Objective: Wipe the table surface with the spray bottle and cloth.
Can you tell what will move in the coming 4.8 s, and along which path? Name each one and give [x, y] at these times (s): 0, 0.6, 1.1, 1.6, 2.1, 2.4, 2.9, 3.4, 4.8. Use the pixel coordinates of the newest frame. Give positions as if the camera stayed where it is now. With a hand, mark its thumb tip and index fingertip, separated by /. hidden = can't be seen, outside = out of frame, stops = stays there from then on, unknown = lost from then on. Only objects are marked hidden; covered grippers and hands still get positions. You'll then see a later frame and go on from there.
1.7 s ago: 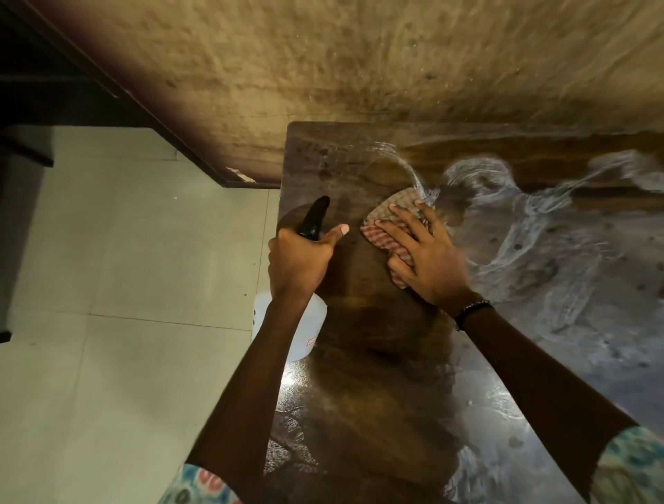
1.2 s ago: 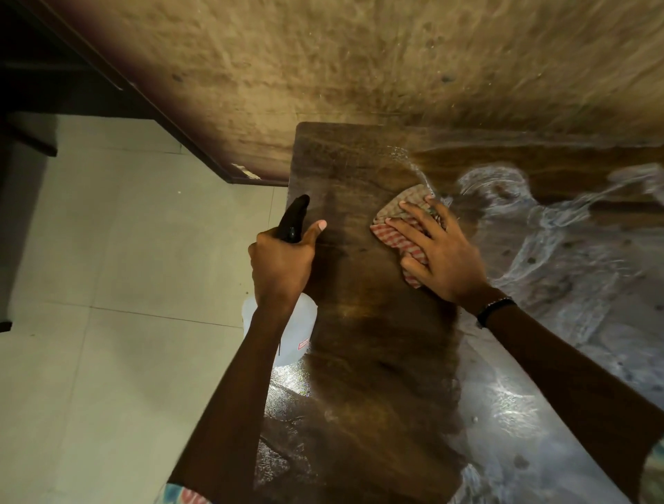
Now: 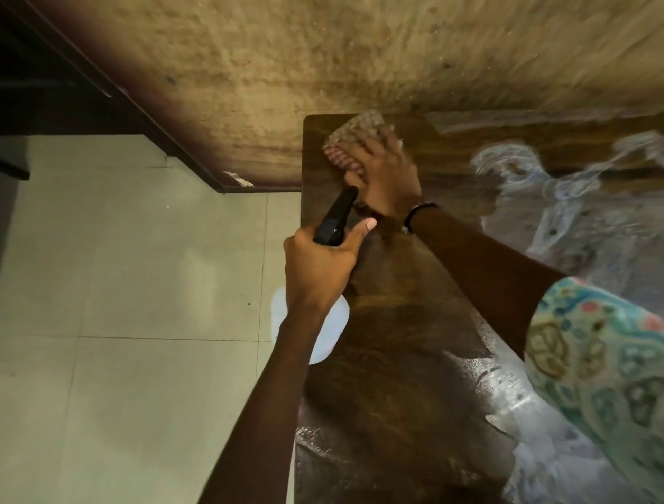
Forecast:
white spray bottle with black nozzle: [315, 291] [392, 281] [454, 249] [451, 252] [440, 254] [449, 251] [449, 261] [488, 290] [573, 341]
red checked cloth: [355, 144] [457, 242] [531, 235] [501, 141] [495, 158] [441, 124] [527, 125] [571, 142] [584, 145]
left hand: [369, 218]/[345, 227] [468, 232]/[433, 234] [532, 201]/[492, 208] [514, 189]/[479, 198] [512, 184]/[461, 202] [516, 188]/[479, 204] [505, 197]/[478, 210] [578, 251]/[531, 264] outside/[605, 288]
right hand: [348, 173]/[341, 143] [469, 286]/[447, 253] [538, 273]/[513, 237] [493, 167]/[490, 133] [495, 191]/[480, 156] [430, 147]/[424, 114] [522, 147]/[516, 111] [569, 169]/[556, 135] [584, 180]/[569, 145]

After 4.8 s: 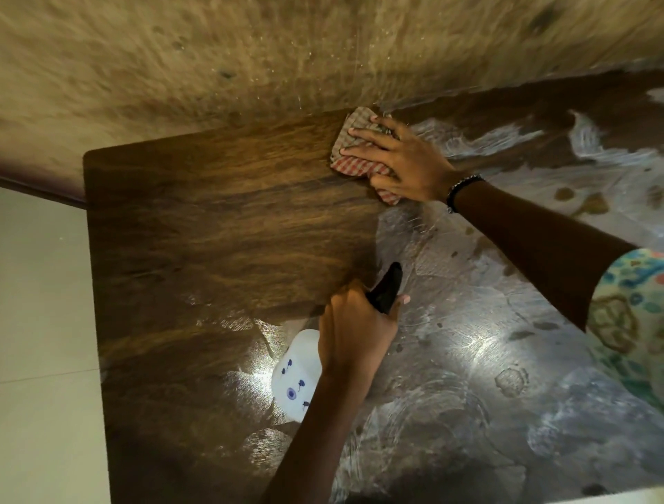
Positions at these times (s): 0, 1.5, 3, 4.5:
white spray bottle with black nozzle: [327, 355] [320, 371] [294, 488] [300, 494]
red checked cloth: [362, 146] [392, 239] [416, 233] [417, 235]
left hand: [408, 289]/[373, 294] [387, 300]/[362, 313] [356, 401]/[328, 409] [358, 415]/[337, 434]
right hand: [372, 180]/[350, 147] [405, 271]/[381, 245] [421, 264]/[409, 226] [420, 265]/[409, 229]

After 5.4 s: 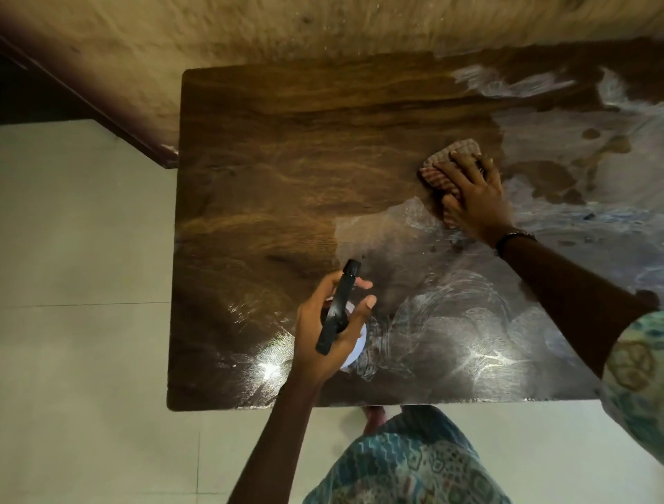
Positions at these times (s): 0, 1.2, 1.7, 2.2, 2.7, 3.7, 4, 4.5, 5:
white spray bottle with black nozzle: [338, 322] [370, 357] [365, 336] [367, 355] [381, 368] [345, 400] [345, 408] [364, 442] [392, 487]
red checked cloth: [451, 169] [450, 183] [449, 182] [448, 182] [448, 182] [390, 213] [385, 289] [343, 256] [399, 284]
left hand: [374, 294]/[363, 279] [414, 293]/[398, 305] [403, 288]/[387, 286] [385, 327]/[370, 298] [403, 343]/[380, 320] [392, 342]/[375, 348] [390, 363]/[368, 355] [399, 418]/[375, 388] [431, 461]/[404, 437]
right hand: [447, 193]/[445, 164] [444, 208]/[444, 177] [444, 207]/[443, 176] [443, 207]/[442, 177] [443, 206]/[441, 176] [384, 239]/[378, 208] [399, 325]/[375, 297] [350, 284]/[330, 258] [408, 310]/[388, 283]

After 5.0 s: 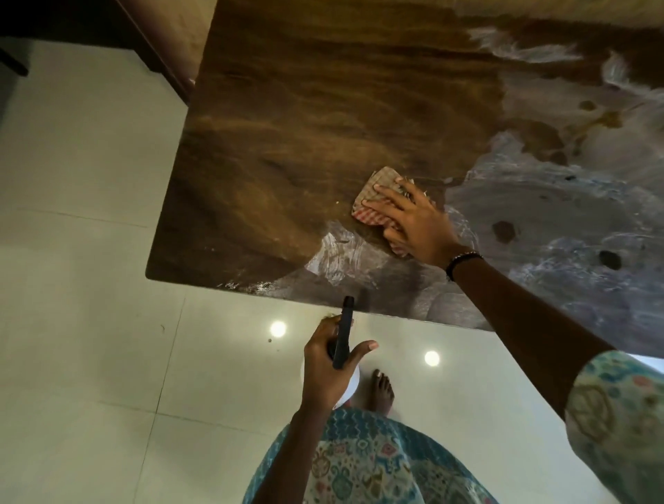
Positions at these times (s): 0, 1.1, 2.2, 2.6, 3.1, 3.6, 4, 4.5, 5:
white spray bottle with black nozzle: [336, 364] [293, 370] [283, 338] [371, 339] [514, 387] [495, 382] [517, 304] [476, 251] [460, 208]
red checked cloth: [382, 200] [348, 215] [395, 248] [415, 260] [564, 244] [566, 243] [565, 242] [561, 181] [518, 212]
left hand: [376, 343]/[357, 330] [328, 322]/[314, 331] [335, 307]/[321, 300] [429, 310]/[405, 293] [566, 354]/[526, 341] [555, 337]/[518, 332] [576, 243]/[542, 259] [537, 204]/[513, 214] [513, 163]/[492, 174]
right hand: [385, 226]/[372, 198] [344, 240]/[336, 210] [400, 284]/[383, 248] [422, 298]/[404, 266] [561, 275]/[554, 243] [563, 275]/[554, 243] [560, 275]/[553, 242] [551, 207]/[552, 176] [524, 246]/[503, 216]

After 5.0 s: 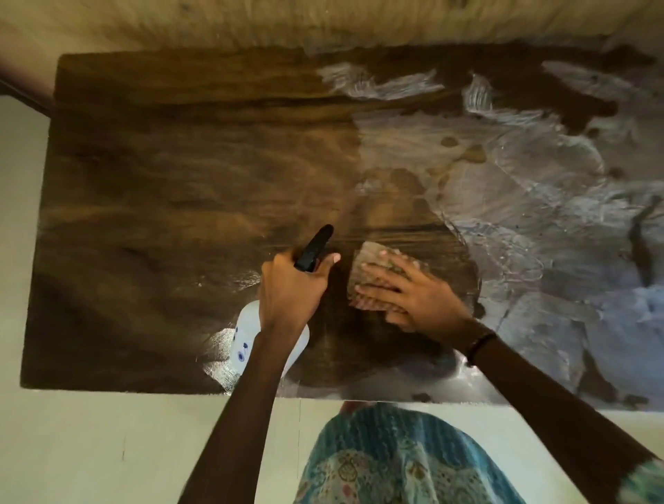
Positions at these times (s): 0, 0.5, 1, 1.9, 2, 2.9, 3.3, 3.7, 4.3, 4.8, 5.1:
white spray bottle with black nozzle: [279, 314] [288, 254] [320, 202] [297, 155] [293, 152] [269, 159] [347, 154] [445, 146] [481, 139] [456, 117] [459, 111]
red checked cloth: [378, 277] [361, 194] [438, 176] [385, 62] [361, 82] [364, 124] [438, 66] [560, 130] [611, 108] [486, 53] [547, 103]
left hand: [338, 250]/[314, 268] [353, 206]/[324, 213] [398, 150]/[364, 157] [359, 88]/[315, 98] [361, 85]/[313, 94] [341, 94]/[293, 97] [424, 98]/[371, 99] [531, 102]/[484, 100] [571, 101]/[523, 100] [539, 72]/[495, 69] [544, 67]/[497, 65]
right hand: [384, 314]/[363, 284] [361, 230]/[350, 202] [434, 204]/[428, 178] [381, 87]/[372, 60] [357, 109]/[349, 86] [366, 153]/[350, 130] [437, 95]/[424, 69] [563, 151]/[536, 140] [603, 137]/[596, 110] [486, 77]/[480, 50] [547, 134]/[532, 106]

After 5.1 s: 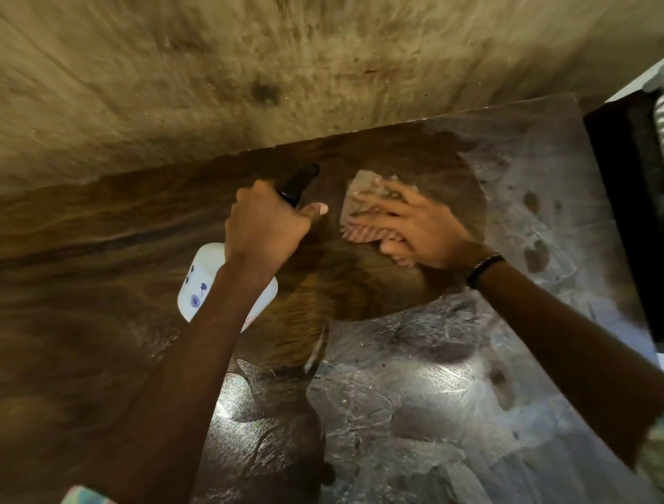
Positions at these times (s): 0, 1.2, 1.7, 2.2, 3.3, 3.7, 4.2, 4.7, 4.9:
white spray bottle with black nozzle: [240, 262] [420, 194] [423, 204] [411, 210] [462, 399] [441, 409] [430, 455] [452, 497] outside
red checked cloth: [369, 209] [565, 174] [554, 115] [513, 168] [573, 214] [573, 234] [511, 330] [537, 297] [520, 357]
left hand: [326, 199]/[285, 194] [525, 179]/[479, 161] [533, 153]/[478, 131] [516, 158]/[471, 140] [581, 368]/[526, 365] [546, 372]/[498, 351] [532, 398]/[490, 392] [541, 431]/[495, 434] [513, 451]/[489, 454]
right hand: [377, 243]/[356, 213] [553, 203]/[558, 165] [543, 136]/[545, 102] [514, 199]/[503, 165] [566, 244]/[559, 207] [569, 262]/[557, 226] [518, 375]/[495, 338] [531, 328]/[521, 289] [521, 397]/[504, 356]

